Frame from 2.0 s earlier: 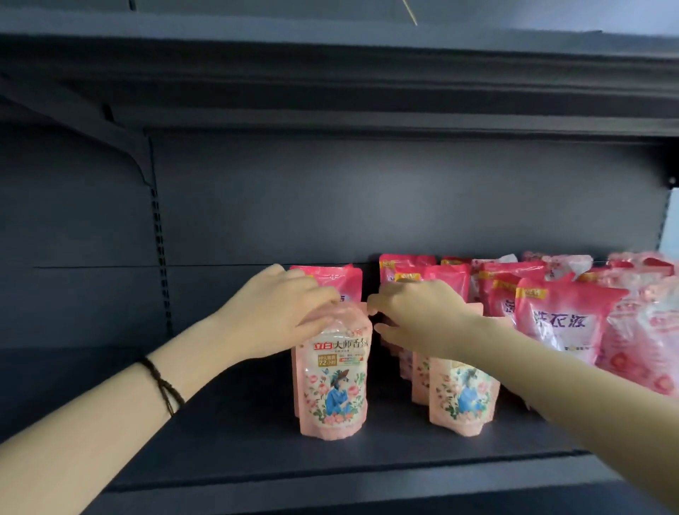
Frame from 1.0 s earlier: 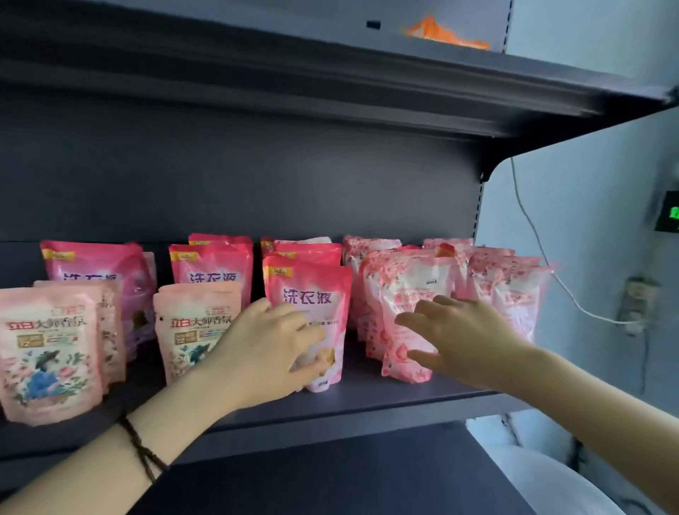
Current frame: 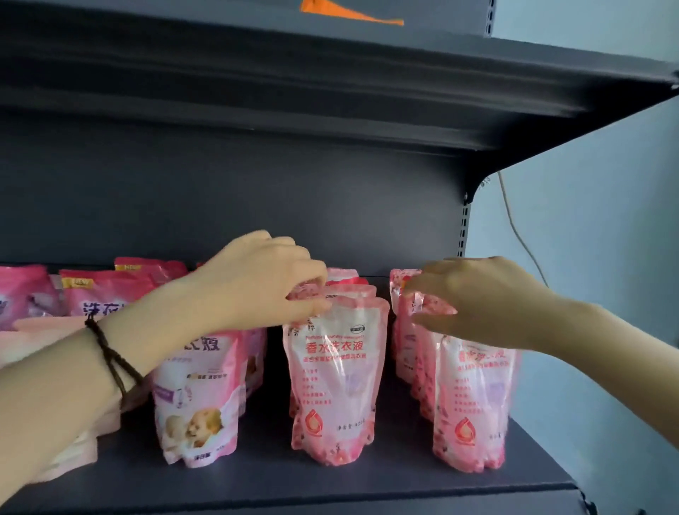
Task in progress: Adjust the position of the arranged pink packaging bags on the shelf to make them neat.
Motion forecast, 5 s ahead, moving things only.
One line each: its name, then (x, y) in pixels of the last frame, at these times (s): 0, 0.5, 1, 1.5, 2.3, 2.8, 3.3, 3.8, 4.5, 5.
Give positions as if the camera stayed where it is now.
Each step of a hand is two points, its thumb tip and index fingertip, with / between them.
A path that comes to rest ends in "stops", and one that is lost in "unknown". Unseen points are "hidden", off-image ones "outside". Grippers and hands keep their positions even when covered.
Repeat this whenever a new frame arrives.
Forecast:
hot pink detergent pouch: hidden (413, 282) (429, 282) (414, 242) (380, 256) (210, 354) (203, 392) (213, 400) (216, 383) (212, 384)
left hand: (335, 303)/(327, 287) (415, 270)/(411, 262) (410, 271)/(403, 269) (391, 186)/(392, 195) (333, 145)/(338, 163) (142, 299)/(128, 249) (170, 451)/(150, 350) (182, 438)/(161, 346) (181, 417)/(155, 340) (183, 424)/(152, 346)
right hand: (407, 317)/(396, 293) (449, 265)/(439, 259) (451, 264)/(452, 267) (436, 192)/(430, 194) (409, 149)/(402, 151) (242, 250)/(224, 253) (230, 299)/(226, 293) (206, 381)/(255, 320) (176, 466)/(202, 365) (175, 469)/(190, 387)

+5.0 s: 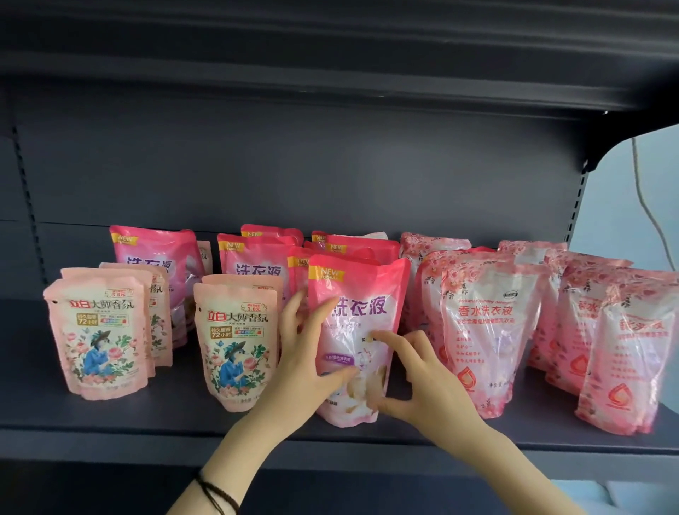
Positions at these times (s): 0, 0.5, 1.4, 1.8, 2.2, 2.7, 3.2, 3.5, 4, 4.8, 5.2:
hot pink detergent pouch: (355, 340) (354, 343) (392, 347) stops
pale pink floral detergent pouch: (369, 236) (369, 236) (369, 236) (362, 242) (369, 196) (328, 163) (336, 147) (408, 146) (612, 219) outside (662, 352)
left hand: (360, 369)/(342, 300) (348, 325)/(343, 280) (341, 226)/(342, 222) (361, 230)/(352, 236) (344, 174)/(341, 169) (311, 101)/(308, 102) (302, 66)/(298, 65) (372, 53)/(368, 51) (554, 117)/(547, 125) outside/(635, 326) (633, 341)/(607, 314)
right hand: (364, 406)/(368, 338) (370, 377)/(378, 346) (394, 224)/(378, 216) (370, 235)/(373, 236) (380, 142)/(380, 151) (360, 110)/(362, 116) (374, 95)/(366, 108) (457, 89)/(442, 103) (665, 139)/(638, 159) outside outside/(675, 316)

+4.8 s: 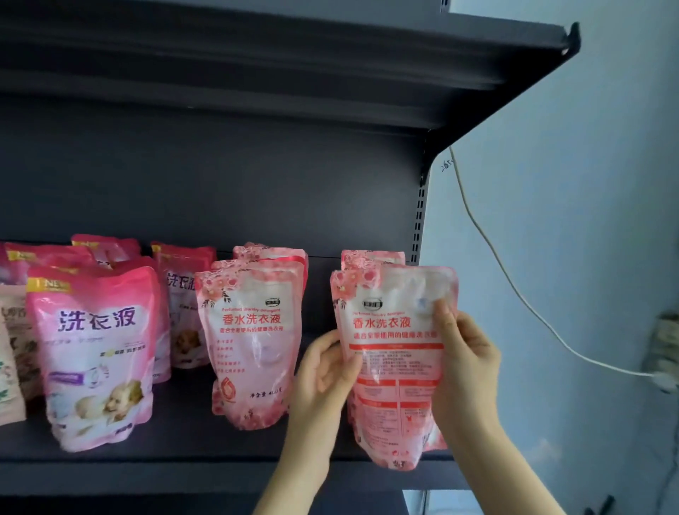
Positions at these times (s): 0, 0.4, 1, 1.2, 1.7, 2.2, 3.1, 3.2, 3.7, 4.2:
pale pink floral detergent pouch: (395, 363) (393, 357) (396, 354) (395, 352) (434, 360) (441, 359) (386, 348) stops
left hand: (366, 355)/(351, 331) (370, 346)/(354, 320) (371, 341)/(365, 334) (319, 342)/(366, 342) (396, 382)/(393, 353) (438, 395)/(427, 341) (377, 396)/(370, 335) (378, 400)/(370, 337) (344, 347)/(338, 335) (220, 260)/(233, 250)
right hand: (439, 304)/(425, 320) (430, 300)/(417, 321) (429, 325)/(456, 314) (371, 379)/(390, 349) (445, 387)/(466, 353) (443, 404)/(459, 362) (393, 410)/(406, 349) (391, 412)/(405, 351) (401, 340)/(395, 325) (305, 274)/(288, 265)

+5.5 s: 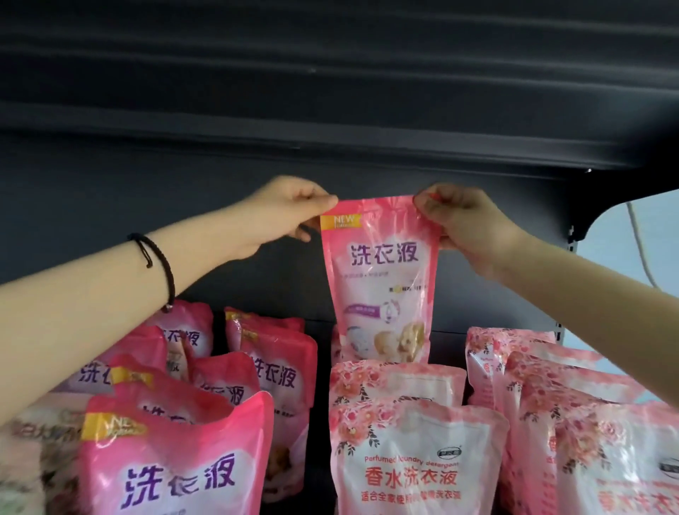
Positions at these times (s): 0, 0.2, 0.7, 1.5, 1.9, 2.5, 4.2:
hot pink detergent pouch: (382, 285) (372, 263) (281, 258) outside outside (196, 501) outside
left hand: (336, 203)/(340, 214) (326, 212)/(331, 204) (145, 116)/(152, 113) (30, 504)/(20, 421) outside outside/(133, 507) outside
right hand: (417, 205)/(414, 216) (404, 165)/(398, 177) (324, 70)/(301, 89) (256, 392)/(213, 448) (245, 389)/(209, 436) (260, 380)/(246, 382) outside

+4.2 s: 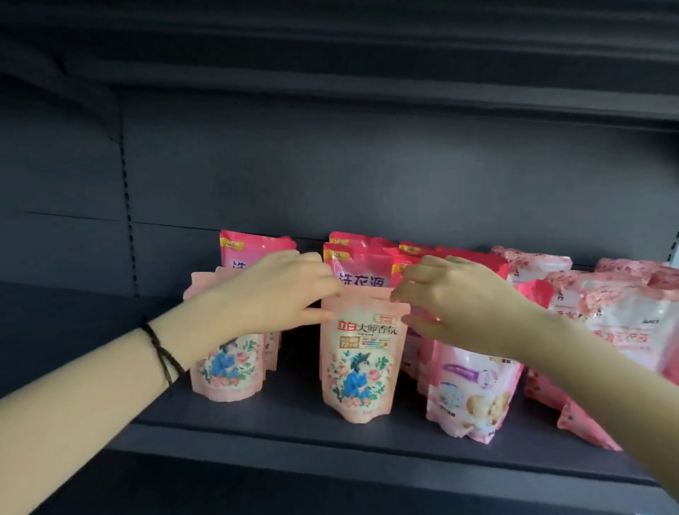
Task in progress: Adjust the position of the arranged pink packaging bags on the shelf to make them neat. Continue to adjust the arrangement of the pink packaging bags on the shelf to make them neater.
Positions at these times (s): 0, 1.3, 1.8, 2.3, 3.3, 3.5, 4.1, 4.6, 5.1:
small peach illustrated pouch: (361, 358) (141, 327) (121, 331) (121, 326) stops
hot pink detergent pouch: (253, 255) (253, 255) (253, 255) (253, 255) (246, 206) (256, 179) (308, 217) (348, 352) (359, 347)
left hand: (340, 314)/(347, 292) (95, 255)/(101, 263) (93, 263)/(93, 269) (220, 227)/(230, 219) (218, 140)/(217, 148) (222, 99)/(222, 110) (259, 94)/(264, 108) (320, 247)/(327, 258) (342, 322)/(312, 274)
right hand: (397, 313)/(383, 293) (162, 268)/(164, 278) (137, 267)/(152, 277) (272, 238)/(272, 232) (267, 141)/(266, 141) (276, 102)/(274, 104) (336, 95)/(343, 110) (404, 259)/(405, 275) (382, 311)/(417, 271)

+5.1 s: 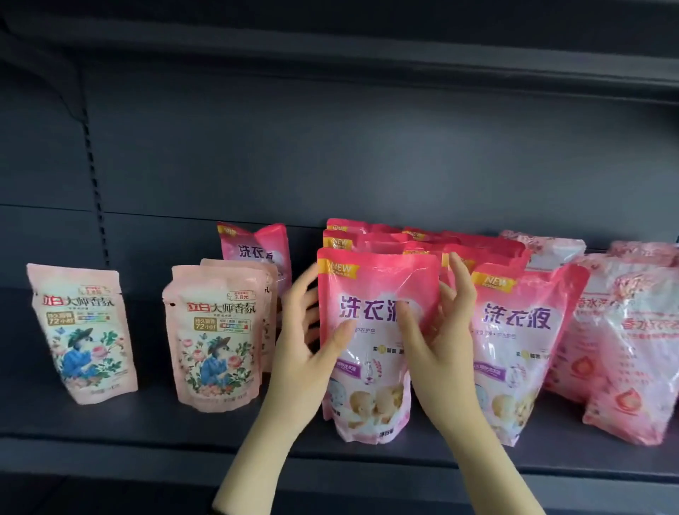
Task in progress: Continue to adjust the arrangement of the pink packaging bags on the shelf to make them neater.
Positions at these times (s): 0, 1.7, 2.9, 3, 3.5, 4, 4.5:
hot pink detergent pouch: (373, 345) (390, 335) stops
small peach illustrated pouch: hidden hidden (352, 227) (343, 209) (306, 169) (202, 218) (201, 343)
left hand: (357, 319)/(321, 264) (344, 236)/(352, 231) (330, 171)/(333, 176) (321, 149)/(325, 152) (287, 151)/(278, 99) (170, 200)/(152, 133) (183, 329)/(171, 279)

